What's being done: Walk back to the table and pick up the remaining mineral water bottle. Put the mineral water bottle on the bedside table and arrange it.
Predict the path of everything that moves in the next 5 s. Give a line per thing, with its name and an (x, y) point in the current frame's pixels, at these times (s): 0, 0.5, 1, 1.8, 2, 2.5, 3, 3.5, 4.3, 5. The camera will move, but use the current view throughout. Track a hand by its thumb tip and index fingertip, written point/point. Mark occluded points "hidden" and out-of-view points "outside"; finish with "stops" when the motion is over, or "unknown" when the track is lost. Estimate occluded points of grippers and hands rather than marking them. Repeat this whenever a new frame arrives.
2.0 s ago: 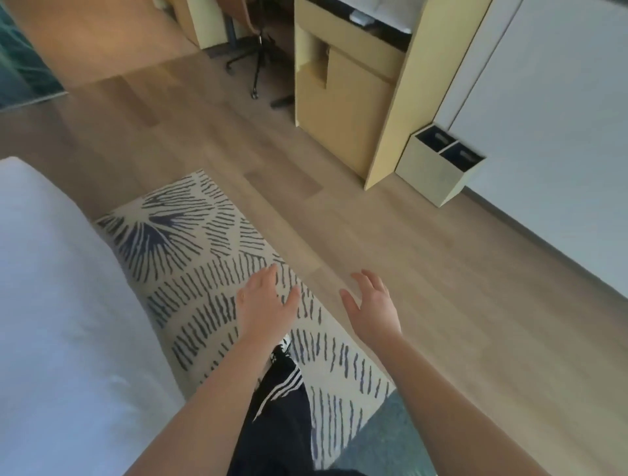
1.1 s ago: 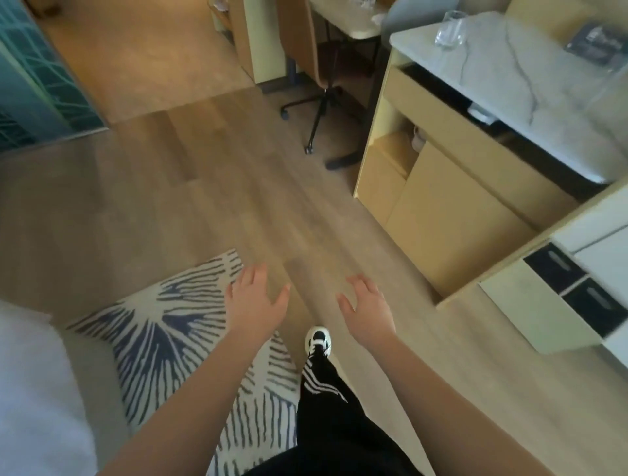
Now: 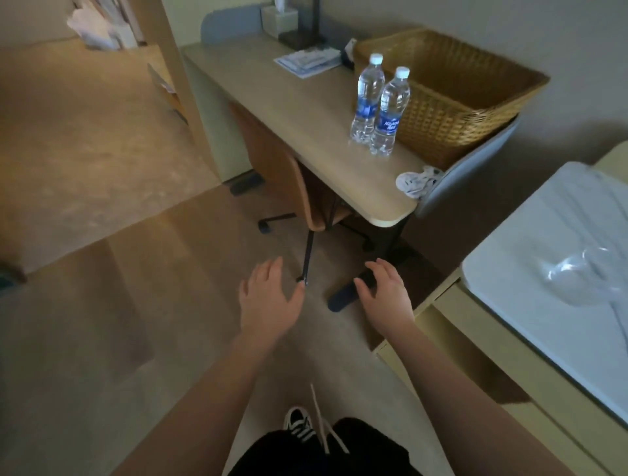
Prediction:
clear water bottle with blue label: (367, 100) (367, 100) (367, 100) (373, 102) (372, 102) (375, 111) (435, 207) outside hidden hidden
clear water bottle with blue label: (391, 113) (391, 113) (391, 113) (389, 105) (383, 104) (388, 129) (430, 235) outside hidden hidden
left hand: (300, 279)/(278, 254) (315, 171)/(303, 153) (346, 113)/(341, 97) (381, 89)/(384, 76) (378, 92)/(383, 78) (379, 98)/(391, 90) (435, 199)/(465, 194) outside unknown
right hand: (356, 278)/(367, 259) (359, 177)/(370, 170) (384, 135)/(400, 136) (376, 94)/(404, 87) (372, 89)/(401, 90) (384, 116)/(414, 122) (434, 219)/(480, 253) outside unknown

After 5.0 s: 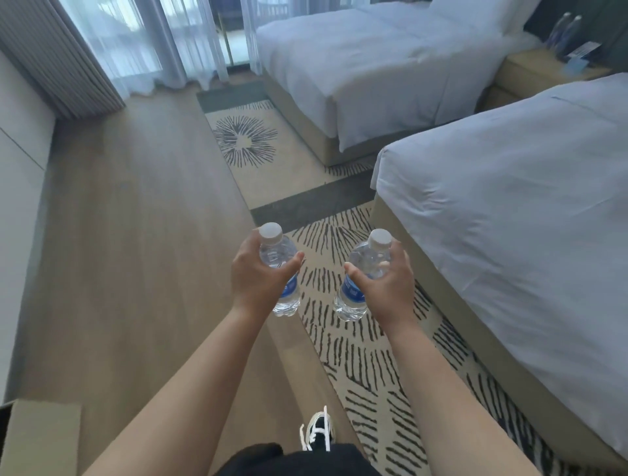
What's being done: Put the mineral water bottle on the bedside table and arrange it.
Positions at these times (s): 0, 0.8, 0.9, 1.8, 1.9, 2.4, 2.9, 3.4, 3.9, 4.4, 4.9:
clear water bottle with blue label: (280, 270) (317, 112) (319, 97) (374, 39) (379, 36) (401, 16) (441, 16) (490, 9) (515, 8) (530, 14) (549, 19)
clear water bottle with blue label: (363, 276) (367, 118) (367, 103) (405, 43) (409, 43) (428, 28) (466, 27) (515, 17) (539, 15) (555, 17) (570, 26)
left hand: (303, 253)/(279, 235) (332, 98)/(319, 89) (333, 82)/(321, 73) (386, 25)/(379, 21) (391, 22)/(384, 19) (412, 5)/outside (453, 6)/outside outside outside (542, 2)/(539, 0) (562, 10)/(558, 6)
right hand: (344, 264)/(370, 247) (358, 108)/(377, 102) (359, 93)/(376, 86) (401, 34)/(416, 29) (405, 33)/(421, 29) (427, 16)/(443, 15) (465, 16)/(479, 15) (515, 6)/(530, 4) (538, 5)/(551, 3) (555, 7)/(566, 8) (570, 17)/(581, 17)

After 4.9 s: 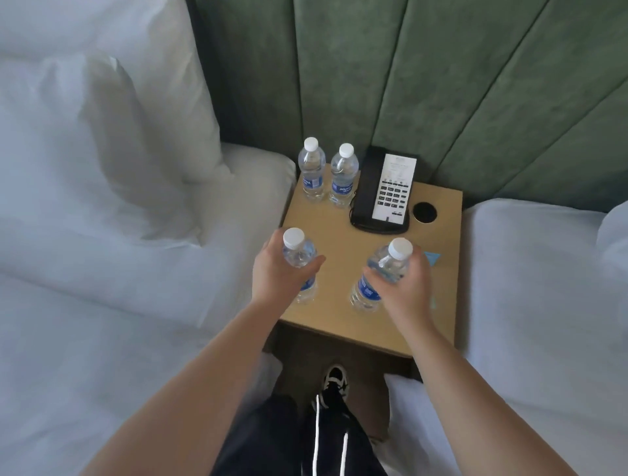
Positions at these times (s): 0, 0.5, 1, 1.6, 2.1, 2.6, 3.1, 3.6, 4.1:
clear water bottle with blue label: (312, 171) (312, 171) (312, 171) (313, 167) (319, 144) (322, 140) stops
clear water bottle with blue label: (343, 176) (343, 176) (343, 176) (343, 172) (344, 148) (346, 142) stops
clear water bottle with blue label: (300, 265) (318, 230) (315, 226) (315, 226) (315, 226) (315, 226) (315, 226) (317, 227) (314, 195)
clear water bottle with blue label: (380, 275) (356, 237) (352, 236) (352, 236) (352, 236) (352, 236) (352, 236) (350, 235) (341, 200)
left hand: (325, 256)/(298, 235) (336, 232)/(318, 209) (326, 221)/(305, 194) (322, 163)/(315, 147) (328, 141)/(318, 127) (335, 133)/(316, 120) (319, 156)/(307, 154) (335, 234)/(317, 203) (325, 195)/(311, 177)
right hand: (364, 268)/(392, 247) (339, 238)/(362, 218) (334, 236)/(360, 214) (337, 175)/(343, 151) (334, 146)/(353, 133) (334, 134)/(359, 127) (356, 170)/(368, 149) (338, 244)/(350, 207) (332, 200)/(342, 183)

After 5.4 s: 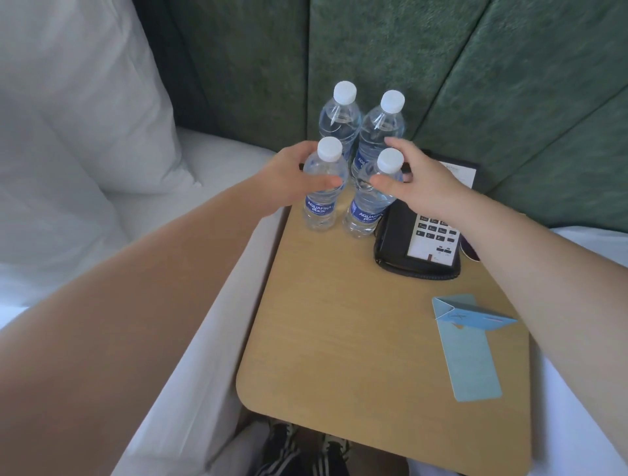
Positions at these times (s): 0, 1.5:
clear water bottle with blue label: (323, 184) (333, 165)
clear water bottle with blue label: (373, 193) (379, 172)
left hand: (340, 179)/(332, 150) (340, 144)/(300, 111)
right hand: (367, 174)/(382, 147) (433, 138)/(437, 132)

